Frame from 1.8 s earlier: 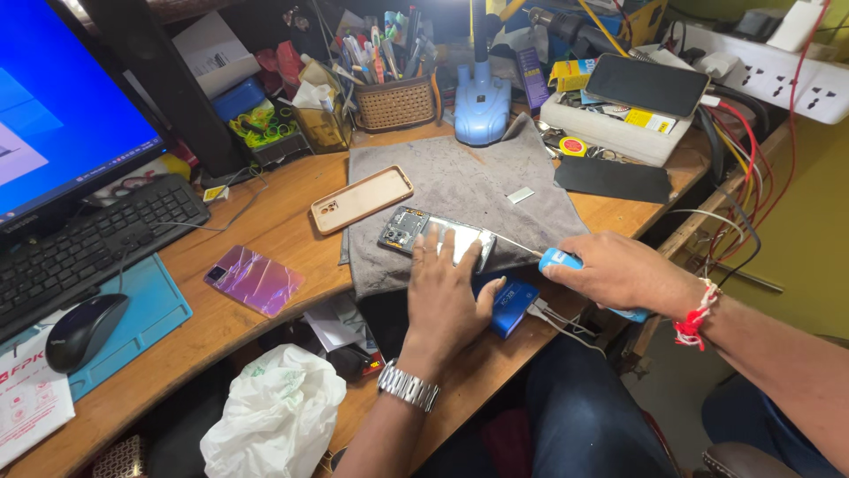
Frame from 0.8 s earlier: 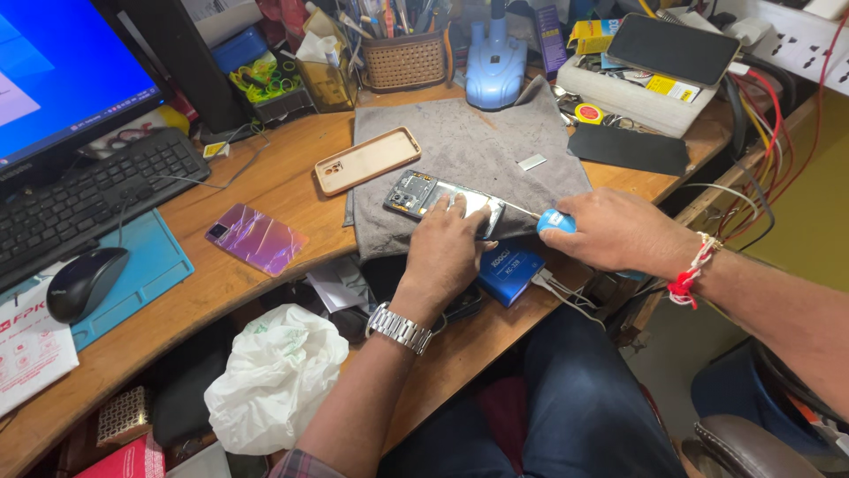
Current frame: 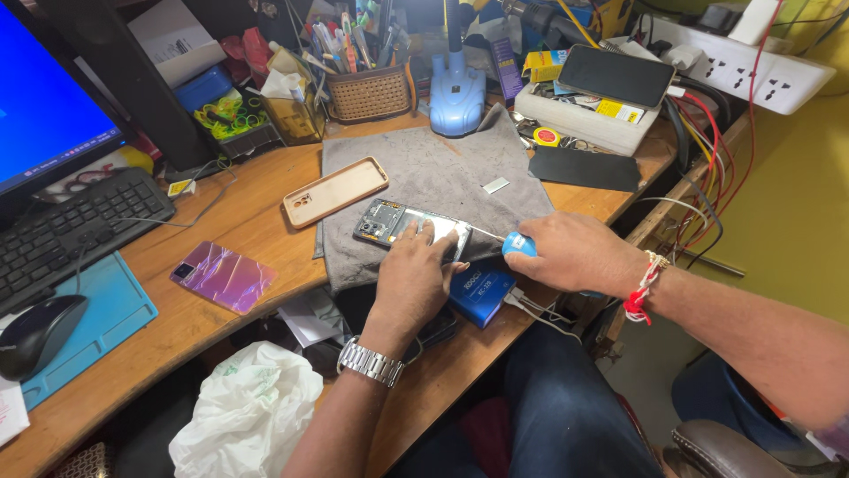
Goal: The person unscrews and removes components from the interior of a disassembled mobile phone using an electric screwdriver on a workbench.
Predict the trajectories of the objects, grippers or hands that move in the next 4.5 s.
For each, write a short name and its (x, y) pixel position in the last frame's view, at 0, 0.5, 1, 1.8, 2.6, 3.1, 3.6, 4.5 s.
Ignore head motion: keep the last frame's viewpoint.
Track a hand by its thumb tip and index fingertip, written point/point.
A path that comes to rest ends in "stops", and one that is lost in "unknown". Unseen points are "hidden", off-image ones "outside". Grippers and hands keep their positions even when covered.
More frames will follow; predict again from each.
disassembled phone with exposed interior: (409, 227) (410, 227) (411, 228) (410, 228) (410, 227) (410, 227) (410, 228) (431, 211)
blue electric screwdriver: (528, 250) (525, 248) (524, 247) (522, 247) (516, 244) (514, 244) (511, 244) (545, 315)
left hand: (463, 268)/(453, 233) (465, 267)/(454, 233) (466, 267)/(453, 233) (466, 266)/(453, 232) (465, 266)/(453, 233) (464, 266)/(453, 233) (463, 267)/(454, 232) (456, 218)/(411, 209)
right hand: (513, 258)/(532, 250) (510, 257)/(526, 248) (509, 257)/(526, 248) (508, 256)/(527, 248) (502, 254)/(514, 245) (499, 253)/(511, 243) (495, 253)/(512, 243) (537, 272)/(519, 288)

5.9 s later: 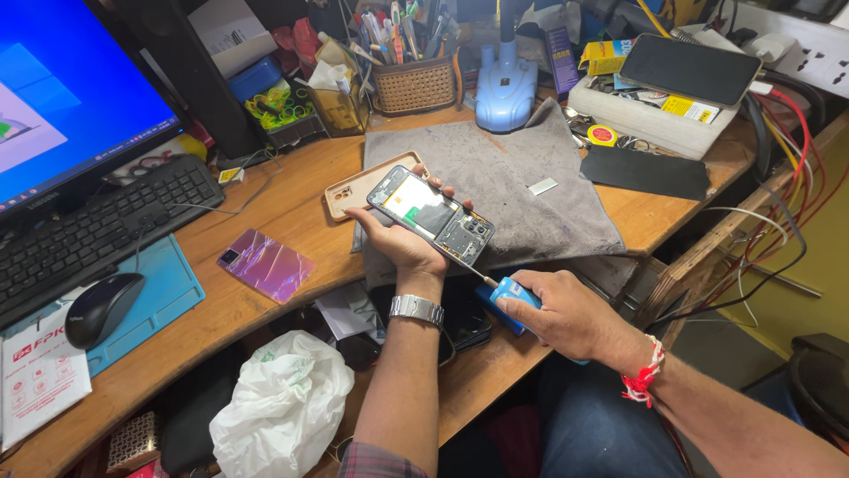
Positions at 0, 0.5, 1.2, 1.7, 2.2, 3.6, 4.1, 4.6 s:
right hand: (498, 303)/(509, 309) (511, 307)/(521, 314) (515, 305)/(520, 292) (503, 314)/(514, 309) (505, 316)/(514, 313) (499, 314)/(509, 309) (498, 313)/(507, 315) (496, 315)/(504, 314)

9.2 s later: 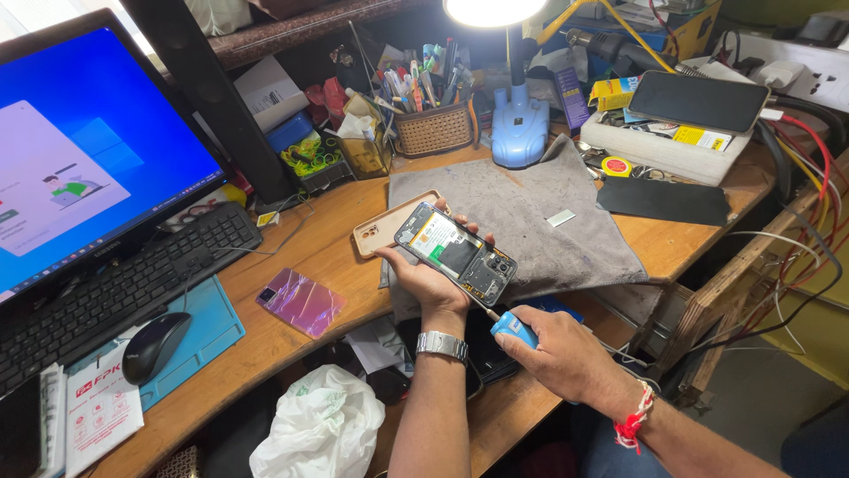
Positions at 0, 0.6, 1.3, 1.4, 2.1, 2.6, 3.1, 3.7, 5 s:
blue electric screwdriver: (520, 333) (515, 333) (508, 328) (507, 328) (502, 325) (500, 323) (497, 322) (503, 335) (498, 328)
right hand: (498, 339)/(510, 334) (493, 336)/(504, 331) (486, 331)/(498, 326) (485, 330)/(497, 326) (482, 330)/(495, 327) (479, 328)/(496, 328) (477, 326)/(493, 330) (483, 337)/(496, 337) (478, 331)/(499, 340)

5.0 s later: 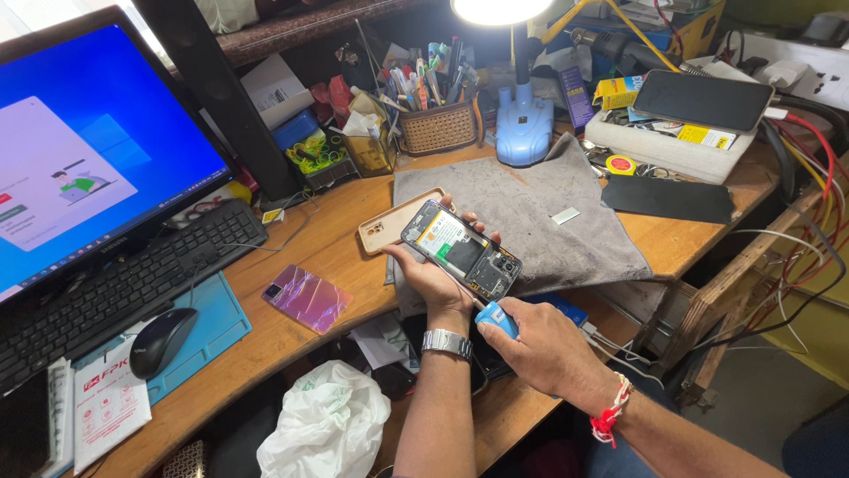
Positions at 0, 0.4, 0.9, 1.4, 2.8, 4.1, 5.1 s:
disassembled phone with exposed interior: (462, 252) (462, 253) (461, 251) (461, 252) (463, 251) (462, 252) (505, 241)
blue electric screwdriver: (503, 324) (501, 323) (526, 344) (519, 348) (516, 340) (506, 331) (624, 380)
left hand: (377, 247)/(443, 200) (377, 248)/(445, 199) (376, 247)/(446, 200) (375, 248)/(444, 199) (378, 245)/(446, 199) (376, 246)/(447, 199) (510, 225)/(480, 210)
right hand: (483, 326)/(504, 336) (482, 326)/(499, 332) (505, 340)/(513, 346) (499, 345)/(511, 351) (497, 340)/(505, 339) (486, 333)/(495, 330) (617, 348)/(600, 345)

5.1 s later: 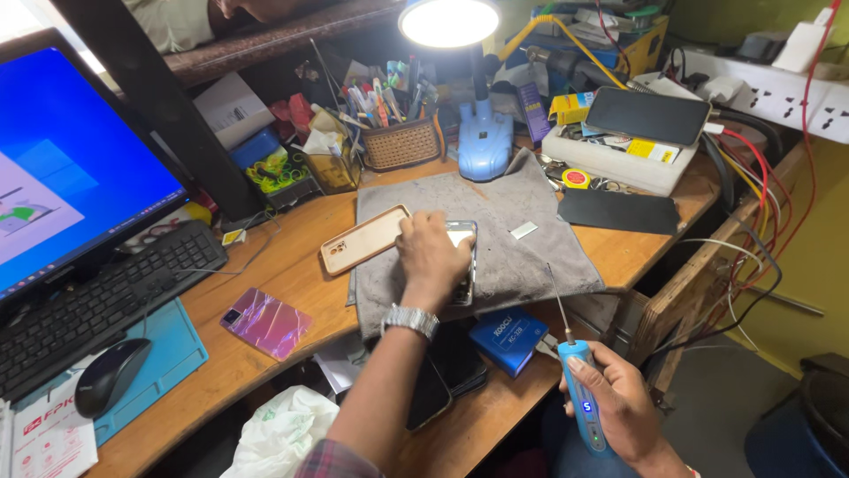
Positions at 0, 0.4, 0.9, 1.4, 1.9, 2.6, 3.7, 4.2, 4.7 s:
blue electric screwdriver: (584, 394) (597, 404) (614, 395) (620, 389) (589, 426) (555, 464) (558, 442) outside (562, 475)
left hand: (470, 242)/(441, 227) (500, 255)/(489, 255) (507, 227)/(504, 227) (501, 219)/(497, 217) (538, 328)/(545, 328) (489, 347)/(499, 342) (493, 412)/(491, 417) (509, 366)/(522, 353) (497, 365)/(509, 352)
right hand: (576, 362)/(561, 359) (588, 368)/(574, 369) (608, 360)/(592, 360) (615, 352)/(598, 354) (576, 396)/(559, 390) (546, 431)/(520, 437) (547, 418)/(535, 404) (584, 432)/(533, 458) (578, 440)/(519, 456)

